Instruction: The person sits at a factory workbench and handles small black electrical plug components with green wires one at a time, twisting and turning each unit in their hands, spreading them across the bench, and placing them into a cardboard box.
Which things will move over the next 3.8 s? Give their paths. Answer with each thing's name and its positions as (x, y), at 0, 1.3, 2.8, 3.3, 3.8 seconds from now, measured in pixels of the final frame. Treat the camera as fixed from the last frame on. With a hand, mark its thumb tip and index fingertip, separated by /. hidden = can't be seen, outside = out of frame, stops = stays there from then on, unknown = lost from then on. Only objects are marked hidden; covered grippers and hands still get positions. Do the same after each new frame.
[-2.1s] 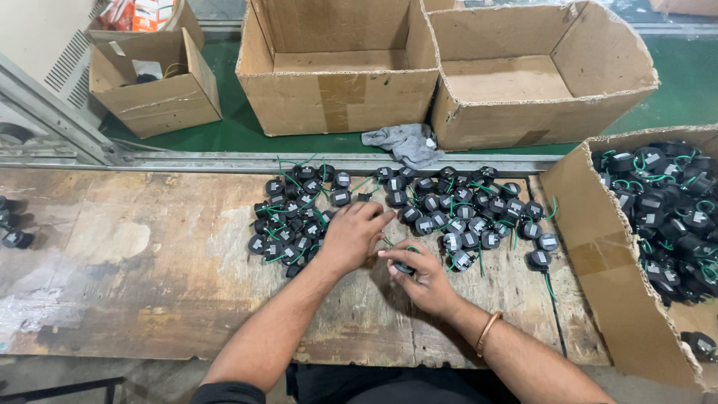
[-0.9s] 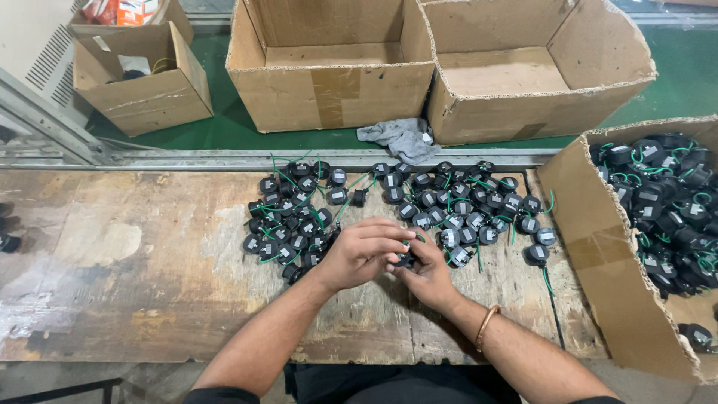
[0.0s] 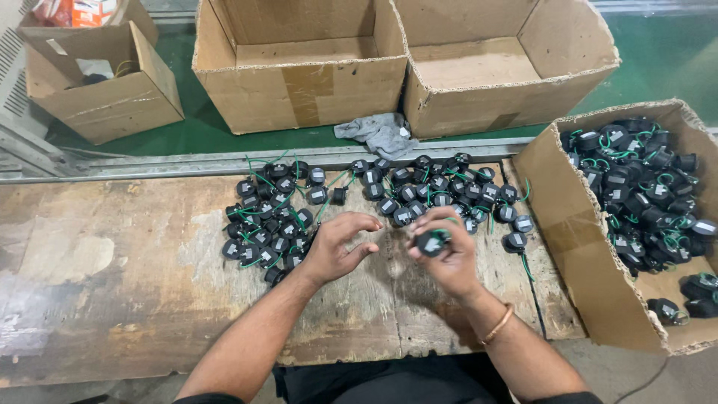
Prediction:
black plug with green wire: (515, 241) hidden (511, 243) (481, 243) hidden
left hand: (383, 249)/(379, 226) (395, 251)/(398, 232) (389, 246)/(393, 228) (388, 245)/(390, 229) (391, 255)/(394, 235)
right hand: (405, 250)/(415, 231) (485, 188)/(510, 164) (488, 232)/(517, 209) (434, 266)/(427, 245) (460, 220)/(499, 190)

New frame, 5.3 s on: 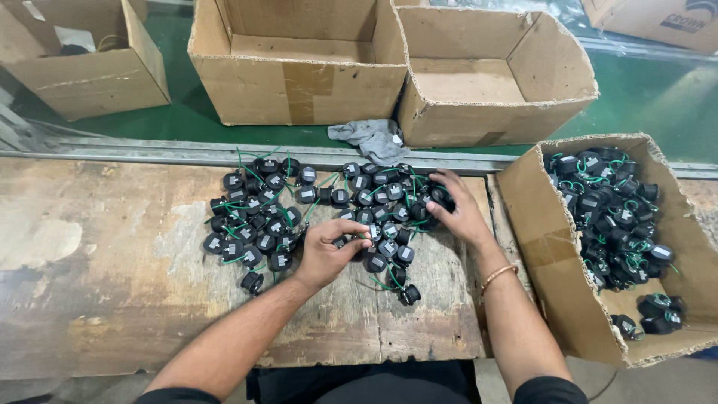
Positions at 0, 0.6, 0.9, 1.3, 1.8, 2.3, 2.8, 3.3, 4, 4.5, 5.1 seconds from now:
black plug with green wire: hidden (442, 215) (391, 241) (394, 241) (401, 226) (397, 237) (424, 217) (432, 217) (428, 222) (384, 261) (390, 245)
left hand: (373, 239)/(371, 224) (364, 223)/(373, 218) (385, 219)/(392, 217) (379, 225)/(385, 226) (399, 235)/(395, 227) (399, 231)/(381, 224) (379, 215)/(381, 200) (365, 232)/(357, 227) (375, 230)/(366, 217) (391, 246)/(380, 241) (377, 235)/(392, 228)
right hand: (410, 196)/(416, 157) (413, 213)/(419, 184) (372, 259)/(376, 222) (373, 250)/(372, 211) (393, 221)/(385, 200) (383, 244)/(381, 217) (410, 215)/(409, 190) (417, 211)/(416, 194) (407, 220)/(411, 200) (370, 283)/(374, 251) (384, 257)/(382, 231)

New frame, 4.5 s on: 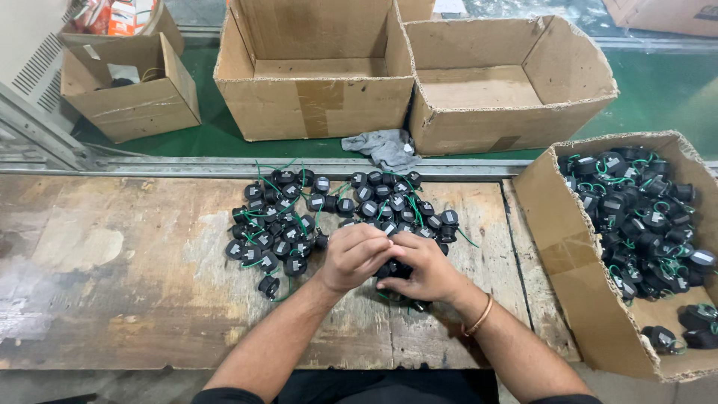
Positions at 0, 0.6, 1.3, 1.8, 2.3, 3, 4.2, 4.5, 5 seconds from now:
black plug with green wire: (393, 265) (400, 250) (394, 251) (451, 207) hidden hidden hidden hidden hidden
black plug with green wire: hidden hidden hidden hidden (427, 226) (439, 222) (411, 239) (407, 239) (400, 246)
left hand: (399, 250)/(387, 245) (386, 240)/(399, 233) (402, 243)/(385, 237) (367, 207)/(377, 195) (370, 220)/(392, 209) (371, 209)/(380, 204) (393, 239)/(397, 232) (400, 242)/(396, 233) (397, 239)/(391, 228)
right hand: (380, 287)/(383, 255) (396, 263)/(393, 237) (393, 258)/(386, 232) (433, 210)/(449, 173) (408, 222)/(402, 217) (413, 223)/(420, 200) (395, 251)/(403, 225) (393, 246)/(402, 224) (392, 249)/(398, 229)

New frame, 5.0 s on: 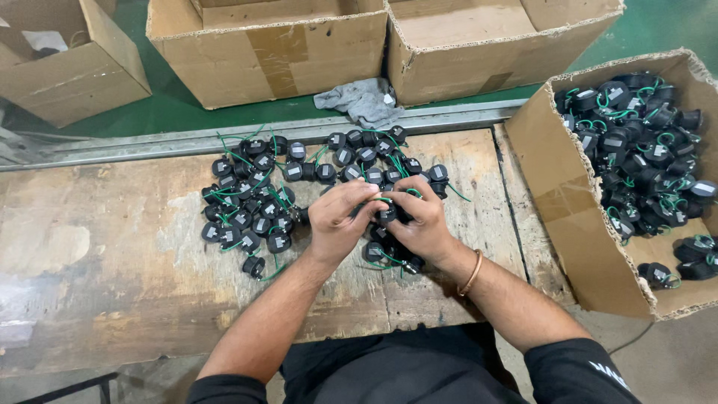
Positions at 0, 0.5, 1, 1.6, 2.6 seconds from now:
black plug with green wire: (387, 211) (388, 204) (454, 180) (436, 194) (410, 214)
black plug with green wire: hidden hidden hidden (419, 181) (389, 201)
left hand: (383, 204)/(375, 194) (378, 196)/(372, 189) (371, 194)/(367, 164) (357, 184)/(350, 165) (383, 202)/(375, 195)
right hand: (379, 214)/(383, 193) (376, 212)/(386, 186) (410, 167)/(437, 162) (402, 190)/(401, 158) (382, 212)/(388, 185)

